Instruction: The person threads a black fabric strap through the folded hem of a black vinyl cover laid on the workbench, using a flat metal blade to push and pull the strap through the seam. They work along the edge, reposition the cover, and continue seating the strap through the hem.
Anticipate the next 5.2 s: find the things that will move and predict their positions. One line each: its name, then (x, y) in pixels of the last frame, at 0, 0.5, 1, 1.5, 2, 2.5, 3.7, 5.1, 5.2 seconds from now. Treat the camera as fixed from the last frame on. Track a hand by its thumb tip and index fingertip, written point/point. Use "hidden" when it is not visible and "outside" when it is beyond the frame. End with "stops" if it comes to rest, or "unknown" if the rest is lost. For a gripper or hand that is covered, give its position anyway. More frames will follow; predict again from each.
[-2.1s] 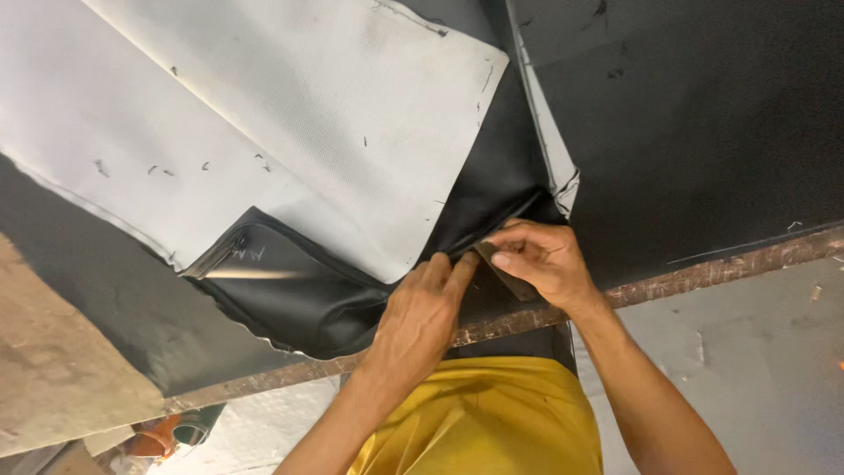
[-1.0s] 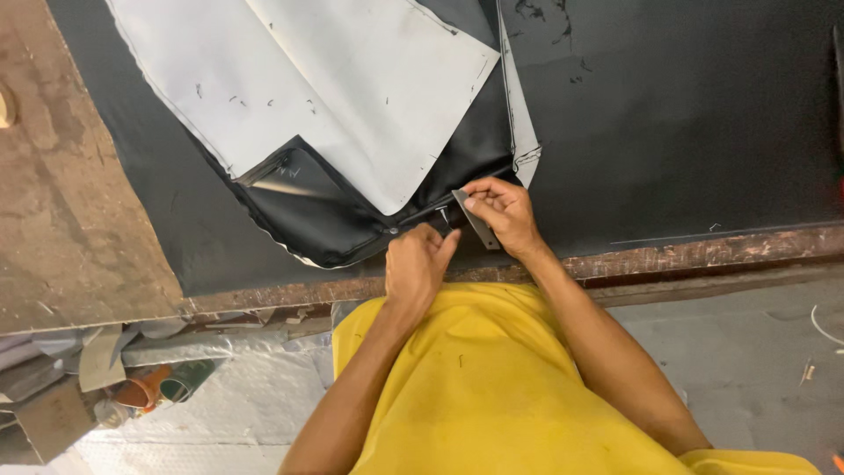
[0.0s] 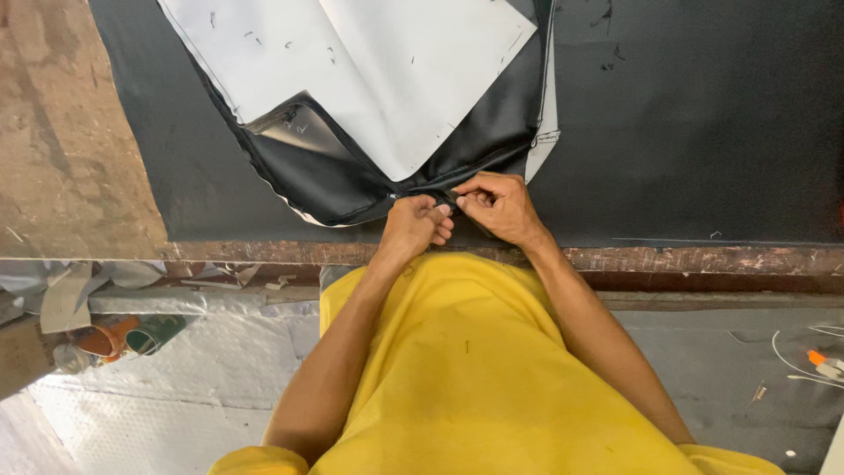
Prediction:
black vinyl cover with white backing: (369, 73) (379, 91) (383, 98) (385, 102) (384, 103) (384, 105) (385, 111) stops

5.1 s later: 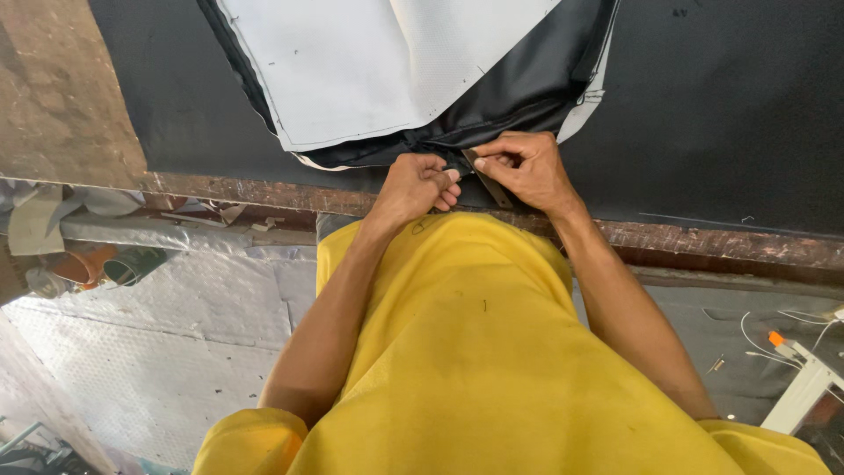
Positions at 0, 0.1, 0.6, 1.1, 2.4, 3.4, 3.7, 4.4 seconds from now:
flat metal blade: (488, 179) (489, 181) (484, 182) (485, 175) (474, 176) (466, 178) (475, 164) (465, 159)
black fabric strap: (455, 161) (456, 162) (456, 162) (452, 157) (446, 159) (441, 162) (449, 152) (432, 135)
left hand: (453, 171)/(453, 182) (456, 173)/(455, 181) (459, 174)/(457, 182) (447, 170)/(443, 172) (436, 161)/(434, 155) (432, 167)/(431, 160) (441, 154)/(433, 147) (429, 133)/(426, 133)
right hand: (477, 162)/(475, 149) (476, 165)/(474, 152) (475, 165)/(473, 151) (480, 157)/(478, 146) (466, 156)/(466, 148) (460, 160)/(459, 150) (473, 140)/(474, 130) (464, 134)/(464, 125)

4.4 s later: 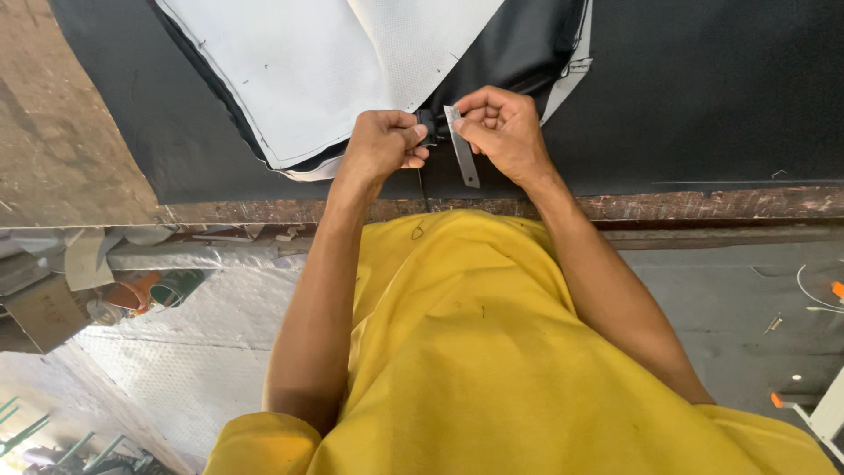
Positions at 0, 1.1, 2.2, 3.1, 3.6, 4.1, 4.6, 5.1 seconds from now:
black vinyl cover with white backing: (369, 53) (377, 52) (374, 49) (368, 49) (369, 48) (368, 47) (375, 42) (383, 35)
flat metal blade: (462, 148) (455, 161) (455, 160) (454, 161) (461, 159) (462, 162) (490, 156) (492, 142)
black fabric strap: (426, 128) (433, 140) (432, 145) (429, 149) (435, 149) (433, 151) (458, 153) (460, 140)
left hand: (422, 127)/(420, 126) (430, 144)/(425, 136) (430, 154)/(415, 144) (424, 162)/(409, 143) (429, 164)/(430, 138) (427, 161)/(421, 156) (451, 172)/(451, 158) (450, 148)/(450, 123)
right hand: (457, 122)/(456, 113) (450, 137)/(453, 129) (450, 137)/(454, 131) (450, 136)/(455, 130) (458, 136)/(459, 126) (458, 137)/(460, 127) (486, 135)/(480, 143) (474, 133)/(480, 120)

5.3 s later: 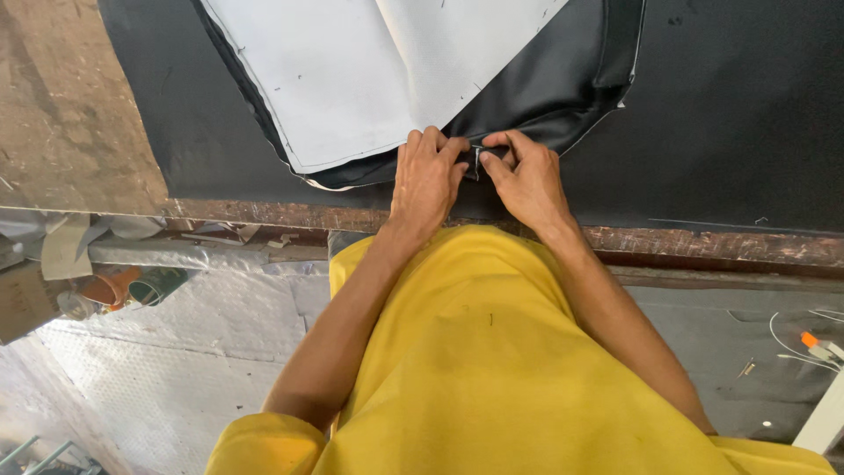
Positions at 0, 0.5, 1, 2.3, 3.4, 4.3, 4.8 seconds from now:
black vinyl cover with white backing: (411, 59) (411, 62) (409, 64) (419, 62) (403, 53) (400, 55) (376, 21)
flat metal blade: (500, 161) (484, 166) (485, 167) (499, 182) (473, 165) (479, 136) (480, 137)
black fabric strap: (472, 161) (472, 169) (476, 173) (472, 172) (435, 150) (439, 128) (452, 80)
left hand: (462, 167)/(465, 149) (460, 173)/(463, 167) (467, 187)/(477, 172) (458, 189)/(466, 175) (421, 147)/(426, 136) (432, 117)/(445, 110) (447, 78)/(457, 65)
right hand: (485, 156)/(490, 143) (486, 147)/(496, 154) (488, 151)/(499, 158) (482, 163)/(480, 152) (466, 136)/(458, 130) (477, 103)/(468, 88) (484, 107)/(484, 91)

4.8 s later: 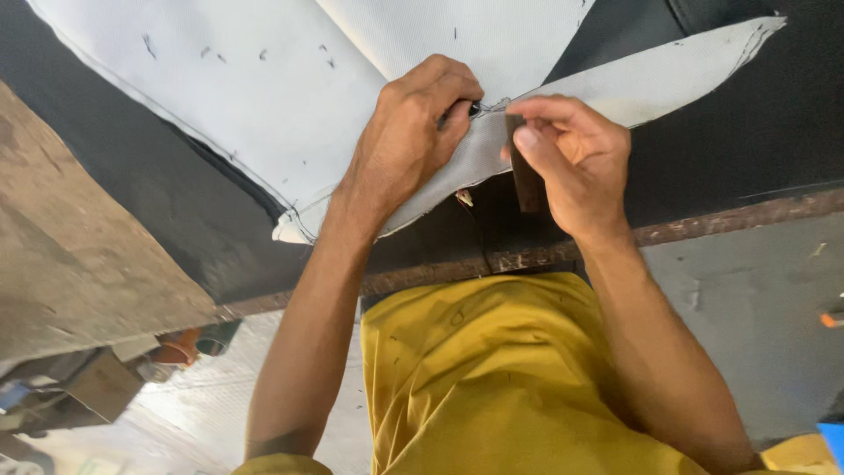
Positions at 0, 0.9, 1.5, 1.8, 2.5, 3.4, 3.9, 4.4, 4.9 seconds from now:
black vinyl cover with white backing: (369, 73) (348, 62) (345, 86) (351, 90) (348, 81) (346, 78) (343, 81) (346, 80) (384, 80)
flat metal blade: (522, 164) (499, 175) (509, 206) (509, 211) (502, 200) (495, 193) (507, 193) (522, 206) (462, 194)
black fabric strap: (473, 110) (462, 165) (461, 192) (457, 189) (450, 179) (428, 188) (445, 207) (458, 203) (395, 165)
left hand: (467, 108)/(475, 92) (453, 179)/(459, 149) (453, 206)/(447, 189) (448, 205)/(437, 194) (442, 182)/(439, 180) (418, 195)/(416, 175) (434, 224)/(435, 205) (446, 209)/(446, 189) (408, 215)/(414, 193)
right hand: (520, 130)/(513, 110) (482, 146)/(477, 132) (473, 174)/(473, 168) (472, 175)/(474, 170) (466, 162)/(466, 157) (464, 155)/(463, 151) (484, 161)/(481, 150) (520, 178)/(509, 163) (474, 220)/(461, 212)

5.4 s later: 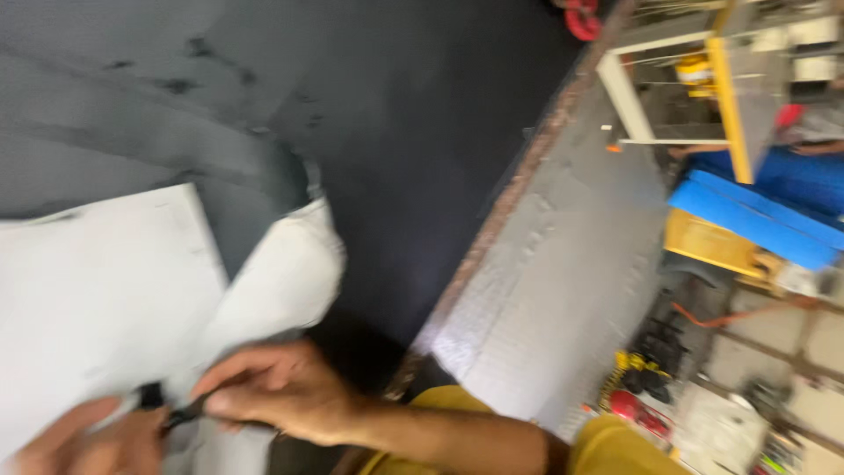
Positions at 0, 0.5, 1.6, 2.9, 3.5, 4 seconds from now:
black vinyl cover with white backing: (112, 284) outside outside outside outside outside
flat metal blade: (237, 420) (276, 393) (269, 419) (229, 444) stops
black fabric strap: (153, 398) (185, 376) (178, 386) (170, 388) (174, 386) (167, 384)
left hand: (123, 411)/(123, 382) (188, 420)/(171, 390) (190, 421)/(180, 390) (181, 409)/(146, 418) (178, 411)/(142, 424) (177, 419)/(164, 392)
right hand: (221, 400)/(209, 395) (262, 370)/(244, 359) (256, 376)/(250, 367) (213, 393)/(208, 388) (217, 382)/(214, 374) (213, 391)/(208, 379)

